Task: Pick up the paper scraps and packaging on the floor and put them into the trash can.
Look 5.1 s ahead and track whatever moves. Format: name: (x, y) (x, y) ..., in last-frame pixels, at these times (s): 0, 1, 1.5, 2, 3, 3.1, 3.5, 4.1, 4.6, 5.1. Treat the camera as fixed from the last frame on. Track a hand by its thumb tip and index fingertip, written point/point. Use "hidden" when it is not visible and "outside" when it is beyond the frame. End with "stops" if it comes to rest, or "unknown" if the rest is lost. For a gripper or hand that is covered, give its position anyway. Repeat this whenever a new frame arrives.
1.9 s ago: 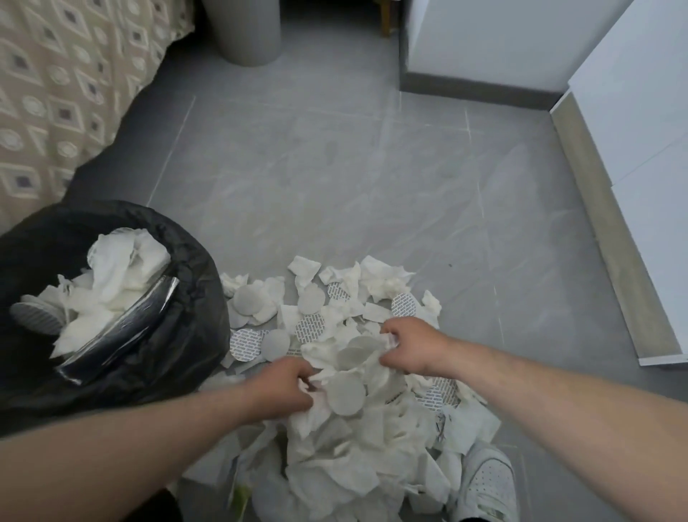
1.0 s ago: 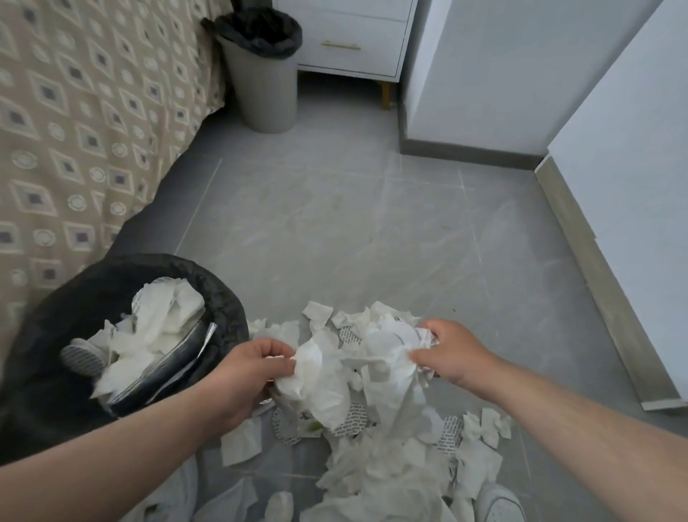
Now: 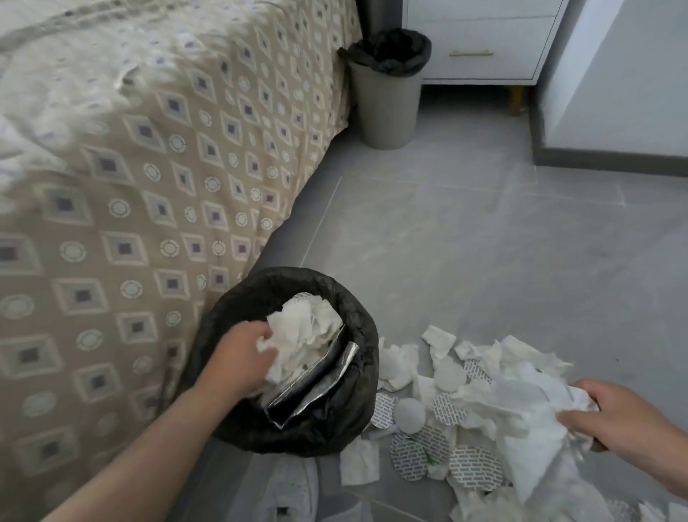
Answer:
crumpled white wrapper with green patch: (292, 336) hidden hidden hidden (317, 332) (317, 332) (317, 332) (317, 332) hidden hidden
large wad of white tissues: (532, 422) (253, 337) (265, 348) (296, 350) (296, 350) (296, 350) (296, 350) (296, 350) hidden hidden
bunch of tissue and printed round seals: hidden hidden hidden hidden (432, 406) (445, 410) (469, 425) (512, 428) (478, 445) (246, 341)
bunch of round seals and white paper: hidden hidden hidden hidden (515, 418) (512, 417) (527, 418) (576, 428) (550, 361) (436, 350)
left hand: (272, 346)/(270, 336) (204, 375)/(200, 332) (208, 376)/(202, 329) (309, 373)/(319, 303) (454, 420)/(409, 381) (462, 436)/(427, 389) (460, 442)/(444, 404) (465, 415)/(473, 399) (392, 346)/(399, 331) (257, 329)/(261, 311)
right hand: (568, 426)/(566, 417) (272, 316)/(274, 308) (268, 345)/(289, 313) (424, 373)/(423, 324) (518, 436)/(522, 387) (504, 438)/(511, 377) (530, 458)/(514, 418) (602, 429)/(577, 404) (577, 377)/(557, 352) (442, 347)/(430, 327)

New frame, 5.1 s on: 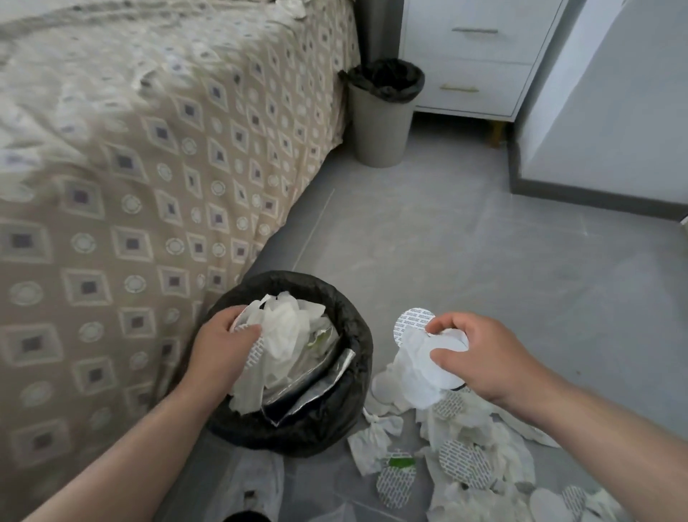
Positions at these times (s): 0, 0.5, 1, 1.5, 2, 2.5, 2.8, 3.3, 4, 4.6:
bunch of tissue and printed round seals: (271, 334) (268, 338) (170, 369) (170, 369) hidden hidden hidden hidden hidden hidden
bunch of round seals and white paper: (428, 355) (401, 358) (287, 326) (279, 355) (274, 344) (274, 344) (274, 344) (274, 344) (274, 344) hidden
handful of white tissue scraps: hidden hidden hidden hidden hidden hidden hidden (444, 432) (447, 434) (471, 365)
crumpled tissues with dangling strip: hidden hidden hidden hidden hidden (525, 376) (525, 377) (517, 426) (534, 428) (589, 358)
left hand: (259, 329)/(264, 312) (282, 357)/(255, 313) (224, 368)/(222, 329) (227, 370)/(227, 332) (460, 368)/(445, 333) (417, 374)/(382, 350) (440, 375)/(410, 366) (483, 444)/(445, 388) (455, 429)/(452, 419) (505, 357)/(496, 341)
right hand: (436, 350)/(426, 332) (400, 357)/(392, 337) (277, 330)/(281, 301) (266, 376)/(282, 333) (483, 339)/(477, 310) (559, 428)/(553, 405) (525, 397)/(530, 377) (510, 464)/(512, 417) (553, 446)/(556, 447) (596, 379)/(612, 380)

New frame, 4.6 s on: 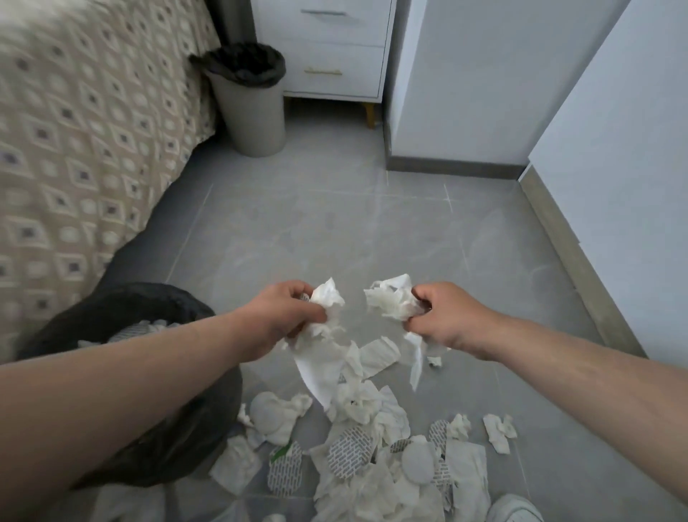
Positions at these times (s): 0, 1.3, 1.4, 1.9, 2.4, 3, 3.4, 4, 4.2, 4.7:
handful of white tissue scraps: (320, 336) (158, 367) (140, 371) (100, 416) (100, 416) hidden hidden hidden hidden hidden
crumpled tissues with dangling strip: (400, 308) (202, 327) (171, 330) (124, 368) stops
bunch of torn white tissues: hidden hidden hidden hidden hidden (367, 508) (366, 499) (350, 476) (341, 442) (323, 428)
white paper scrap with round seal: hidden hidden hidden hidden hidden (418, 465) (415, 459) (392, 447) (395, 418) (426, 394)
left hand: (324, 323)/(324, 309) (122, 360)/(94, 326) (73, 373)/(62, 336) (21, 409)/(33, 375) (14, 402)/(27, 358) (352, 475)/(337, 457) outside/(320, 504) (334, 490)/(334, 479) (325, 456)/(325, 447) (308, 425)/(304, 424)
right hand: (408, 324)/(415, 323) (193, 343)/(198, 336) (157, 345)/(165, 337) (110, 386)/(92, 327) (105, 384)/(105, 326) (441, 433)/(438, 404) (425, 451)/(423, 427) (386, 455)/(390, 437) (395, 426)/(394, 421) (428, 390)/(419, 378)

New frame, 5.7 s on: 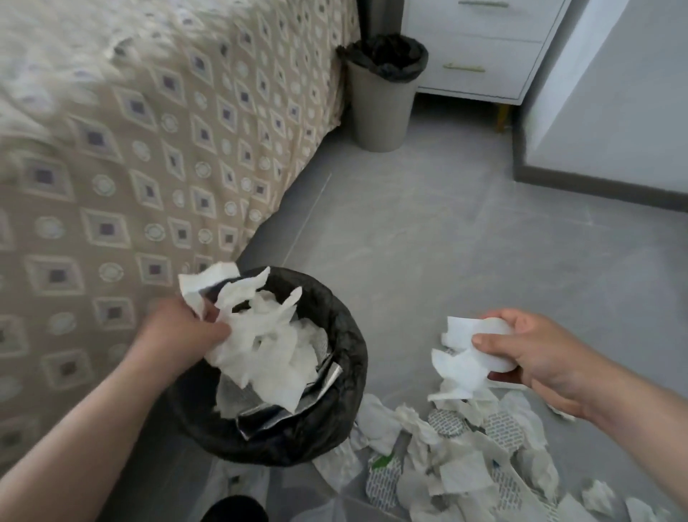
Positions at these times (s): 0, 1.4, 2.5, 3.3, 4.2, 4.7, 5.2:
white paper scrap with round seal: (473, 353) (257, 345) hidden hidden hidden hidden hidden
small wad of white tissues: hidden hidden (395, 424) (434, 440) (459, 413) (365, 346) (280, 333)
white wrapper bunched with printed seals: hidden hidden (529, 501) (535, 497) (574, 432) (509, 350) (409, 327)
left hand: (221, 330)/(218, 325) (217, 411)/(189, 327) (439, 442)/(376, 411) (474, 462)/(438, 409) (459, 416)/(465, 399) (366, 354)/(380, 325) (258, 347)/(259, 337)
right hand: (469, 340)/(468, 328) (247, 372)/(272, 315) (576, 480)/(565, 443) (546, 504)/(570, 453) (586, 448)/(605, 460) (524, 369)/(526, 372) (434, 348)/(453, 352)

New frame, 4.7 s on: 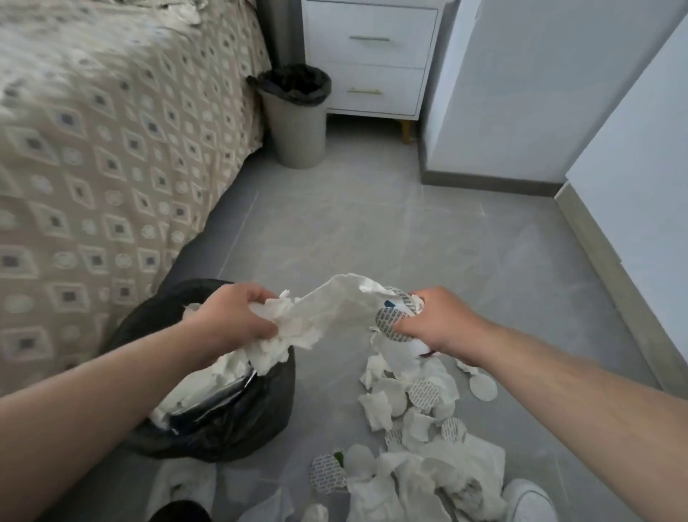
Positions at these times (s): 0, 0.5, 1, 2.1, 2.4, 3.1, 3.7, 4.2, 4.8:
small wad of white tissues: (274, 332) (209, 341) (191, 348) (168, 404) hidden hidden hidden hidden hidden
white wrapper bunched with printed seals: (376, 310) (295, 304) (200, 300) (154, 354) (212, 350) hidden hidden hidden hidden
handful of white paper scraps: hidden hidden hidden (342, 339) (368, 340) (404, 341) (396, 390) (387, 340) (200, 330)
crumpled tissue with printed seal: hidden hidden hidden hidden hidden (445, 370) (436, 416) (456, 354) (342, 324)
left hand: (272, 336)/(282, 311) (185, 355)/(187, 348) (166, 357)/(145, 323) (96, 373)/(109, 340) (224, 301)/(242, 273) (425, 376)/(417, 331) (389, 393)/(397, 396) (399, 327)/(404, 322) (186, 332)/(187, 332)
right hand: (399, 326)/(400, 329) (325, 320)/(341, 322) (243, 310)/(258, 312) (176, 380)/(200, 318) (296, 336)/(299, 305) (445, 381)/(464, 351) (459, 422)/(454, 408) (482, 348)/(483, 350) (368, 321)/(360, 321)

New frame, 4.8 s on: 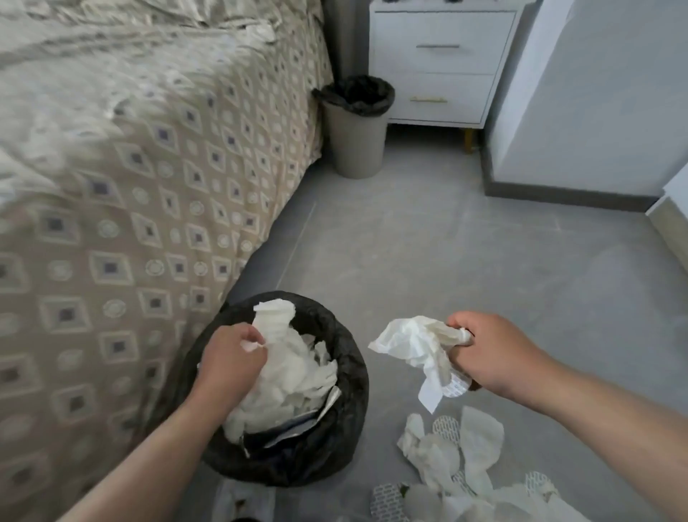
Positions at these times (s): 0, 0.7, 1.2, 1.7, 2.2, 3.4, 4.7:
handful of white paper scraps: (274, 344) (241, 369) hidden hidden hidden hidden hidden
crumpled tissue with printed seal: (425, 351) (359, 391) (263, 366) (253, 372) (274, 357) (274, 357) hidden
long twisted white tissue: hidden hidden hidden hidden outside (457, 498) (324, 342)
crumpled white paper bunch: hidden hidden hidden hidden outside outside (459, 330)
left hand: (262, 347)/(264, 347) (212, 379)/(207, 331) (184, 390)/(196, 353) (199, 378)/(218, 350) (509, 432)/(498, 418) (440, 479)/(451, 475) (294, 343)/(299, 331)
right hand: (458, 351)/(449, 351) (379, 386)/(362, 389) (279, 349)/(284, 317) (240, 383)/(263, 333) (523, 395)/(519, 377) outside/(490, 472) (470, 349)/(467, 337)

